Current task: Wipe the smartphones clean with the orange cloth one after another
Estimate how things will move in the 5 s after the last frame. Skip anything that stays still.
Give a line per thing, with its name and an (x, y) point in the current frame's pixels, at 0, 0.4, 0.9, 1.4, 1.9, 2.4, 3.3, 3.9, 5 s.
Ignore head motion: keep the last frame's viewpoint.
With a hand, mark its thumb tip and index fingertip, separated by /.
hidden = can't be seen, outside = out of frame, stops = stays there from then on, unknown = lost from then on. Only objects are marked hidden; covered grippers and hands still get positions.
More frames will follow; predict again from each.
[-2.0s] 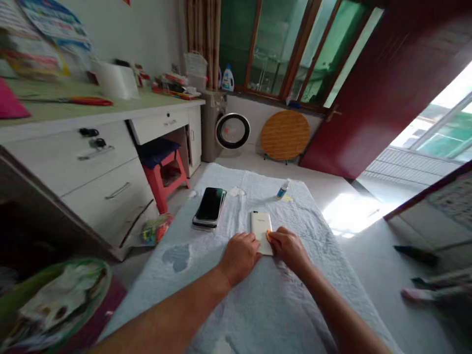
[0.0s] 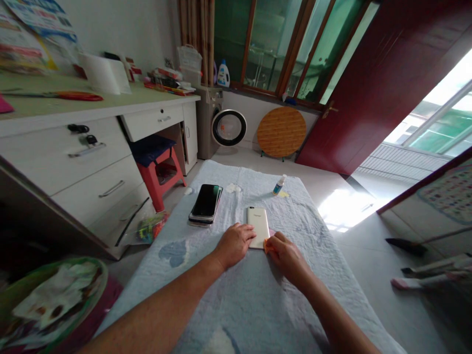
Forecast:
orange cloth: (266, 245) (267, 245) (268, 246) (261, 225) (252, 240) (248, 213) hidden hidden hidden
left hand: (252, 239)/(257, 237) (251, 237)/(258, 234) (249, 248)/(256, 239) (255, 249)/(257, 238) (256, 242)/(250, 220) (254, 248)/(246, 214) (250, 243)/(243, 212) (256, 247)/(259, 235) (249, 243)/(250, 218)
right hand: (270, 248)/(267, 252) (249, 245)/(244, 244) (273, 249)/(269, 254) (263, 226)/(260, 232) (253, 241)/(252, 250) (250, 214)/(248, 217) (252, 244)/(243, 248) (248, 210)/(244, 212) (248, 242)/(245, 244)

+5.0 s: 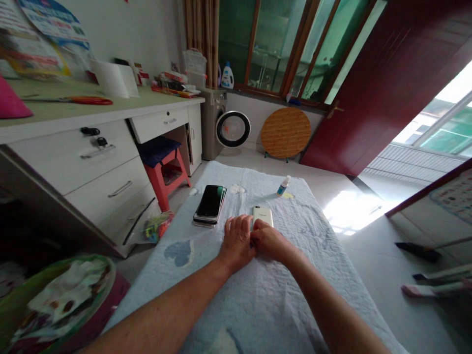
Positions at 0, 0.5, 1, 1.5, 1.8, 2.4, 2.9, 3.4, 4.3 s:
orange cloth: hidden (256, 239) (264, 241) (273, 242) (269, 242) (266, 208) (252, 205) (256, 217) (265, 250)
left hand: (253, 244)/(254, 219) (258, 245)/(259, 235) (259, 244)/(258, 233) (260, 246)/(259, 231) (262, 249)/(256, 233) stops
right hand: (252, 243)/(249, 245) (258, 241)/(255, 244) (253, 244)/(249, 246) (278, 245)/(273, 249) (274, 245)/(269, 248) (270, 207)/(266, 207) (253, 205)/(251, 205) (270, 208)/(268, 210) (269, 252)/(265, 256)

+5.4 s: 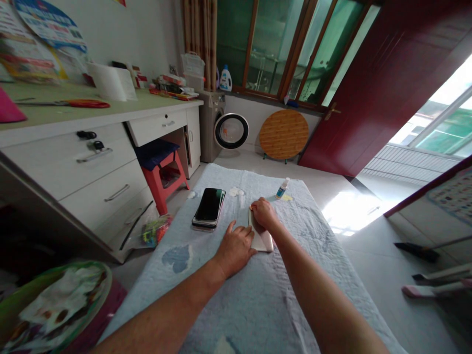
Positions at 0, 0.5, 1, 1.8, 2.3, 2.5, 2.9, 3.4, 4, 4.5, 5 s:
orange cloth: (251, 207) (257, 209) (253, 209) (251, 230) (264, 226) (258, 236) (258, 211) (270, 219) (275, 253) (290, 232) (290, 239)
left hand: (258, 250)/(256, 236) (257, 251)/(256, 239) (258, 252)/(258, 239) (259, 252)/(258, 246) (259, 253)/(258, 250) (260, 251)/(258, 248) (259, 254)/(257, 251) (259, 254)/(257, 252) (259, 255)/(257, 252) (258, 254)/(256, 250) (257, 245)/(256, 241)
right hand: (255, 207)/(251, 209) (261, 208)/(258, 211) (258, 208)/(253, 210) (254, 230)/(249, 232) (267, 227)/(262, 230) (260, 235)/(257, 240) (262, 212)/(258, 216) (274, 221)/(271, 226) (279, 256)/(275, 261) (292, 232)/(291, 234) (297, 230)/(292, 235)

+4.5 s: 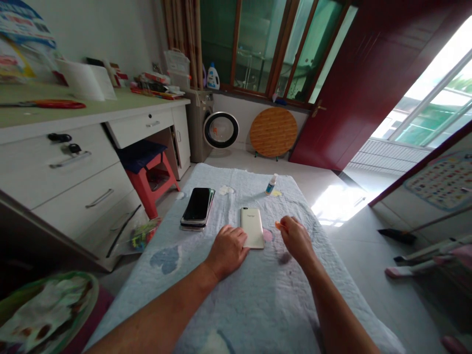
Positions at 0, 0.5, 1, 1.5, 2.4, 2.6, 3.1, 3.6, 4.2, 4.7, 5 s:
white smartphone: (252, 227) (253, 228) (252, 227) (252, 224) (249, 221) (251, 221) (250, 227) (255, 221) (306, 214) (300, 216) (299, 216)
orange cloth: (279, 225) (279, 232) (289, 239) stops
left hand: (249, 248)/(246, 245) (247, 240)/(246, 236) (242, 235)/(245, 232) (256, 255)/(249, 236) (252, 240)/(245, 218) (258, 245)/(254, 227) (247, 229)/(250, 228) (254, 231)/(254, 223) (260, 246)/(258, 241) stops
right hand: (280, 225)/(279, 228) (285, 223)/(281, 228) (253, 238)/(254, 235) (259, 235)/(259, 224) (253, 232)/(253, 222) (252, 233)/(256, 221) (249, 246)/(256, 220) (252, 243)/(260, 217) (300, 223)/(309, 214) (294, 225)/(302, 216) (292, 224)/(302, 215)

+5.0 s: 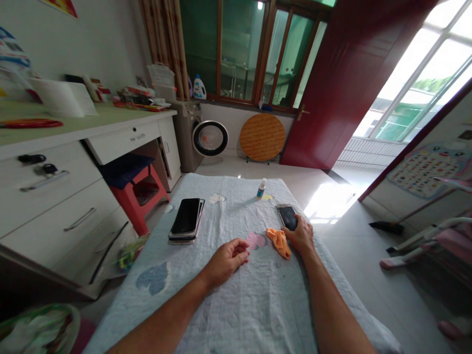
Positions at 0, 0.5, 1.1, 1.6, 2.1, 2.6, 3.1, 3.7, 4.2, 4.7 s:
orange cloth: (279, 242) (279, 242) (279, 242) (279, 242) (272, 236) (269, 235) (269, 234) (265, 234) (263, 236) (261, 239)
black smartphone: (187, 215) (187, 215) (187, 215) (188, 213) (191, 212) (190, 210) (190, 209) (221, 223) (233, 237) (234, 237)
left hand: (252, 254)/(250, 251) (244, 248)/(248, 243) (201, 219)/(182, 207) (196, 219)/(182, 205) (196, 217)/(184, 200) (197, 217)/(191, 200) (194, 212)/(194, 200) (214, 223)/(224, 215) (233, 245)/(238, 237) (240, 257)/(241, 243)
right hand: (284, 227)/(293, 216) (283, 227)/(293, 216) (288, 221)/(289, 215) (278, 229)/(278, 225) (271, 233)/(271, 227) (271, 234)/(272, 234) (271, 234)/(271, 235) (267, 234)/(268, 238) (266, 234)/(261, 225) (261, 244)/(258, 238)

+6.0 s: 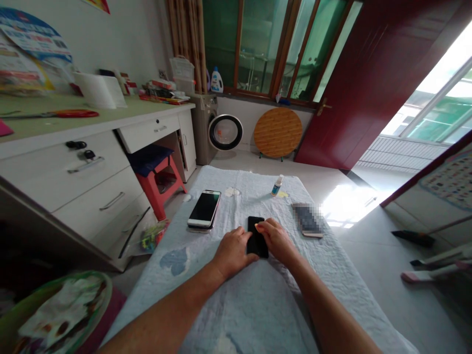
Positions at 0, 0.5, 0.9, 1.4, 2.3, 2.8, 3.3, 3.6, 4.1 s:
orange cloth: (259, 226) (257, 230) (259, 231) (259, 237) (256, 243) (263, 231) (262, 246) (251, 249) (268, 251)
right hand: (261, 229)/(256, 229) (261, 233)/(259, 236) (261, 232)/(257, 230) (263, 242)/(257, 244) (257, 244)/(255, 243) (264, 229)/(263, 232) (265, 249)/(260, 247) (254, 251)/(250, 252) (274, 254)/(267, 254)

